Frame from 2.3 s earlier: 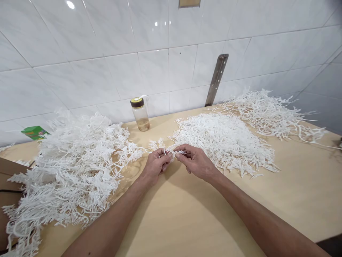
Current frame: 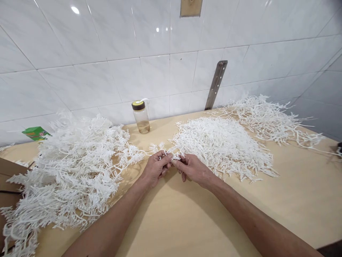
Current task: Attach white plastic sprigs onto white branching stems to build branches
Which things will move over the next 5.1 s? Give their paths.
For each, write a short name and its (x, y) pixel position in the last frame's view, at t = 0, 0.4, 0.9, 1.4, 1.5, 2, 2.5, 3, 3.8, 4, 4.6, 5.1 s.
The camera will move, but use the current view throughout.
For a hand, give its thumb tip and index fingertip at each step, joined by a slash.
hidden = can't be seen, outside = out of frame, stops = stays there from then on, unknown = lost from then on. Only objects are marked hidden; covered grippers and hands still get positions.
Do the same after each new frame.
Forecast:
left hand: (174, 154)/(168, 161) (173, 155)/(168, 163) (175, 156)/(170, 164) (175, 154)/(169, 163) (175, 154)/(169, 163) (175, 155)/(170, 163) (173, 156)/(168, 165) (175, 157)/(169, 166) (177, 158)/(171, 167) (177, 159)/(171, 168) (174, 154)/(169, 165) (175, 155)/(171, 164)
right hand: (172, 161)/(176, 170) (172, 163)/(173, 170) (172, 165)/(176, 171) (173, 160)/(177, 168) (174, 160)/(176, 165) (175, 159)/(178, 166) (181, 157)/(179, 156) (183, 159)/(181, 162) (183, 160)/(182, 164) (188, 155)/(187, 158) (182, 159)/(179, 159) (181, 159)/(179, 160)

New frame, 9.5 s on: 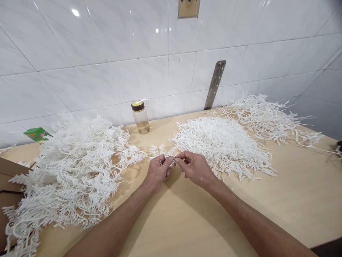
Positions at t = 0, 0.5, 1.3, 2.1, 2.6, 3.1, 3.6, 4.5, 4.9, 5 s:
left hand: (175, 156)/(172, 165) (174, 158)/(168, 167) (169, 155)/(165, 165) (171, 157)/(168, 165) (172, 157)/(168, 167) (175, 160)/(169, 167) (173, 157)/(168, 163) (172, 159)/(166, 167) (173, 156)/(168, 165) (172, 155)/(168, 164)
right hand: (177, 159)/(175, 162) (179, 161)/(178, 165) (186, 154)/(184, 153) (172, 162)/(174, 166) (173, 160)/(176, 165) (175, 166)/(175, 170) (175, 165)/(177, 168) (177, 167)/(178, 169) (187, 158)/(188, 160) (193, 153)/(194, 153)

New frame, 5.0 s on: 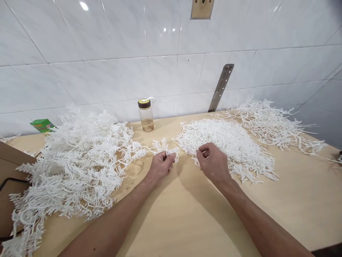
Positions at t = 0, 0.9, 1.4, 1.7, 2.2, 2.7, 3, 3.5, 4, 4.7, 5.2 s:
left hand: (178, 153)/(172, 162) (179, 153)/(172, 162) (178, 153)/(174, 160) (179, 156)/(176, 160) (180, 158)/(176, 163) (178, 159)/(177, 161) (167, 147)/(180, 152) (178, 152)/(176, 160) (175, 151)/(173, 157) (178, 156)/(176, 165) (180, 157)/(176, 167)
right hand: (197, 153)/(199, 153) (178, 162)/(178, 166) (199, 150)/(196, 149) (202, 145)/(201, 144) (193, 152)/(191, 151) (184, 158)/(182, 162) (185, 153)/(188, 162) (186, 157)/(180, 157) (191, 155)/(187, 151) (188, 156)/(184, 154) (181, 157)/(178, 157)

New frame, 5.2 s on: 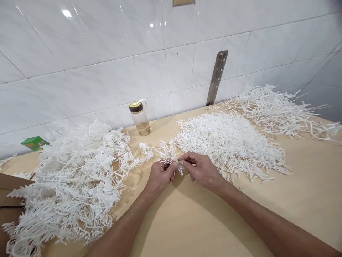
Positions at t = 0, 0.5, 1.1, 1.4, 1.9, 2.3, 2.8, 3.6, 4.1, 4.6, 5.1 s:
left hand: (179, 162)/(176, 173) (179, 162)/(176, 167) (180, 164)/(172, 173) (179, 165)/(172, 174) (183, 166)/(173, 177) (175, 159)/(170, 167) (179, 162)/(174, 168) (177, 164)/(171, 173) (176, 160)/(171, 170) (178, 162)/(171, 173) (176, 164)/(171, 174)
right hand: (181, 162)/(178, 162) (181, 160)/(180, 159) (183, 163)/(181, 167) (184, 164)/(180, 167) (189, 158)/(186, 162) (187, 156)/(185, 155) (180, 163)/(179, 165) (186, 161)/(185, 165) (184, 160)/(182, 158) (180, 164)/(178, 167) (181, 166)/(181, 170)

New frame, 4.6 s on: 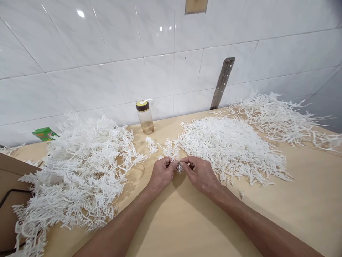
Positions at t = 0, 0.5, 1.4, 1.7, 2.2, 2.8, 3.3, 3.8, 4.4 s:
left hand: (180, 160)/(173, 170) (179, 162)/(173, 171) (178, 158)/(170, 167) (173, 153)/(168, 162) (176, 155)/(171, 164) (178, 161)/(173, 168) (177, 164)/(173, 169) (178, 161)/(172, 166) (180, 161)/(175, 165)
right hand: (182, 162)/(180, 165) (183, 164)/(182, 168) (184, 160)/(185, 164) (196, 154)/(196, 156) (197, 154)/(195, 151) (182, 166)/(181, 169) (182, 170)/(183, 173) (195, 159)/(196, 162) (182, 163)/(178, 165)

